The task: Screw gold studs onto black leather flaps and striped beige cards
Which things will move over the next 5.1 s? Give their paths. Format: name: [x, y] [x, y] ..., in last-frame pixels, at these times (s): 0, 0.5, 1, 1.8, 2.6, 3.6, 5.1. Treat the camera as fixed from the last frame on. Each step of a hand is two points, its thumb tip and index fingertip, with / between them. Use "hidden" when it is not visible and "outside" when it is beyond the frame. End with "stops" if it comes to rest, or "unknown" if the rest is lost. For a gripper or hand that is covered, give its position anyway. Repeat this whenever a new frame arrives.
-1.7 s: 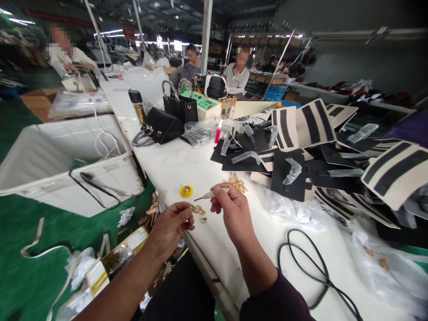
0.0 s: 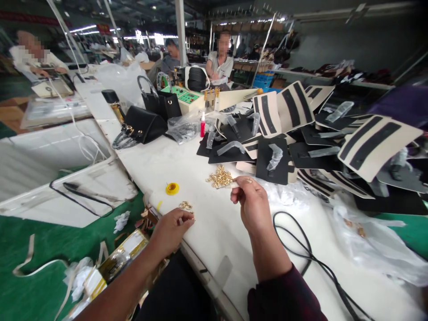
small pale-handled screwdriver: [233, 181] [254, 181] [256, 181] [229, 188] [218, 201] [219, 202] [241, 187]
small gold ring fitting: hidden hidden [218, 182] [203, 213] [202, 209] [203, 209] [194, 224]
left hand: [192, 221]/[193, 220] [204, 197]/[203, 194] [216, 188]/[215, 190] [204, 208]/[202, 208] [204, 212]/[197, 202] [206, 212]/[198, 203] [204, 192]/[207, 188]
right hand: [239, 179]/[236, 183] [262, 176]/[256, 179] [264, 174]/[258, 179] [234, 183]/[230, 188] [222, 192]/[221, 200] [222, 196]/[220, 204] [246, 184]/[243, 187]

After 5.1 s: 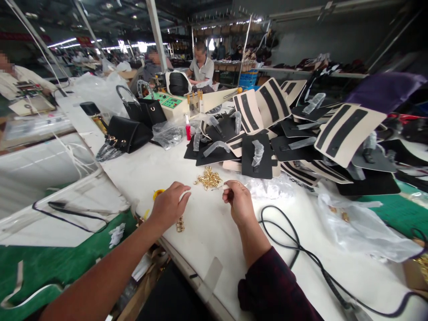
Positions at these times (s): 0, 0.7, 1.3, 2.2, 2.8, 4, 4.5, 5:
small pale-handled screwdriver: [224, 186] [222, 186] [202, 195] [200, 198] [199, 198] [199, 197] [203, 197] [203, 200]
small gold ring fitting: hidden [196, 190] [185, 213] stops
left hand: [189, 195]/[192, 191] [196, 192]/[194, 192] [187, 216]/[186, 208] [185, 215]/[181, 211] stops
right hand: [229, 183]/[226, 186] [226, 181]/[224, 185] [207, 187]/[205, 193] [206, 189]/[202, 194] [205, 188]/[202, 194] [206, 188]/[203, 194] [209, 188]/[207, 194] [208, 192]/[205, 197]

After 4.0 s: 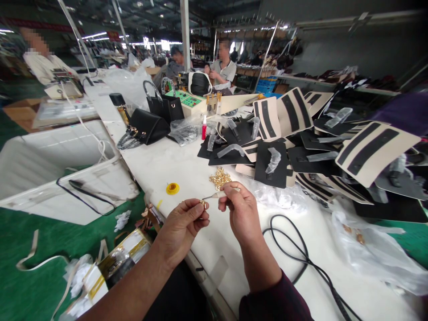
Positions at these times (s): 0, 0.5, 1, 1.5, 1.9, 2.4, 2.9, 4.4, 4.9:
small pale-handled screwdriver: [219, 194] [223, 194] [222, 197] [220, 201] [231, 192] [228, 192] [224, 190] hidden hidden
small gold ring fitting: [204, 203] [203, 205] [203, 206] [204, 208] [204, 210] [200, 219] [195, 226] stops
left hand: [205, 207]/[200, 204] [205, 208]/[199, 205] [204, 209]/[198, 207] [203, 212]/[202, 211] [204, 213]/[204, 212] [199, 232]/[202, 236] [191, 230]/[194, 230] unknown
right hand: [226, 186]/[222, 192] [229, 187]/[226, 192] [228, 190]/[225, 195] [223, 193]/[222, 201] [237, 184]/[233, 192] [233, 185]/[230, 190] [229, 186]/[226, 189] [132, 275]/[135, 279] [163, 257]/[169, 258]

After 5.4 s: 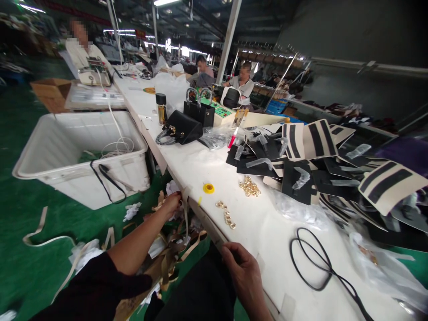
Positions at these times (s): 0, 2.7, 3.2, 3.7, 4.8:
crumpled white tissue: [173, 188] hidden hidden [163, 211] outside

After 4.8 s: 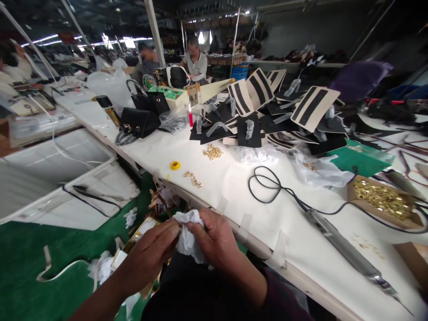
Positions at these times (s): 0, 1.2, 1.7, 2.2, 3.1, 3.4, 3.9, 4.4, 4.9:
small pale-handled screwdriver: hidden hidden [192, 234] hidden hidden hidden [186, 233] [190, 238] [198, 225]
crumpled white tissue: [190, 235] [205, 233] [213, 228] [212, 236] [212, 247] [213, 246] [218, 236] [215, 245] [236, 226]
right hand: [188, 221]/[193, 233] [209, 224]/[205, 230] [217, 214]/[214, 218] [214, 224]/[210, 232] [217, 240]/[207, 241] [216, 238]/[209, 241] [223, 221]/[222, 228] [217, 237]/[210, 238] [241, 215]/[240, 222]

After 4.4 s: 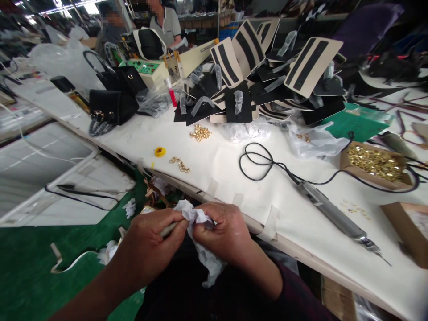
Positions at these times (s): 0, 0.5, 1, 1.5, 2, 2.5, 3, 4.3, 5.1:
small pale-handled screwdriver: [169, 229] [178, 215] [171, 220] [165, 226] [166, 227] [168, 229] [170, 231] hidden [163, 176]
crumpled white tissue: [199, 232] [221, 210] [193, 219] [194, 216] [189, 220] [191, 217] [196, 212] hidden hidden
left hand: [187, 222]/[189, 228] [178, 213]/[175, 231] [181, 207]/[181, 225] [175, 208]/[179, 224] [178, 210]/[180, 224] [183, 210]/[180, 229] [180, 209]/[183, 225] unknown
right hand: [201, 223]/[192, 226] [227, 197]/[226, 205] [198, 212]/[185, 208] [197, 200]/[197, 204] [189, 212]/[183, 206] [192, 211]/[186, 205] [198, 198]/[197, 195] [168, 209]/[172, 218] [158, 184]/[155, 169]

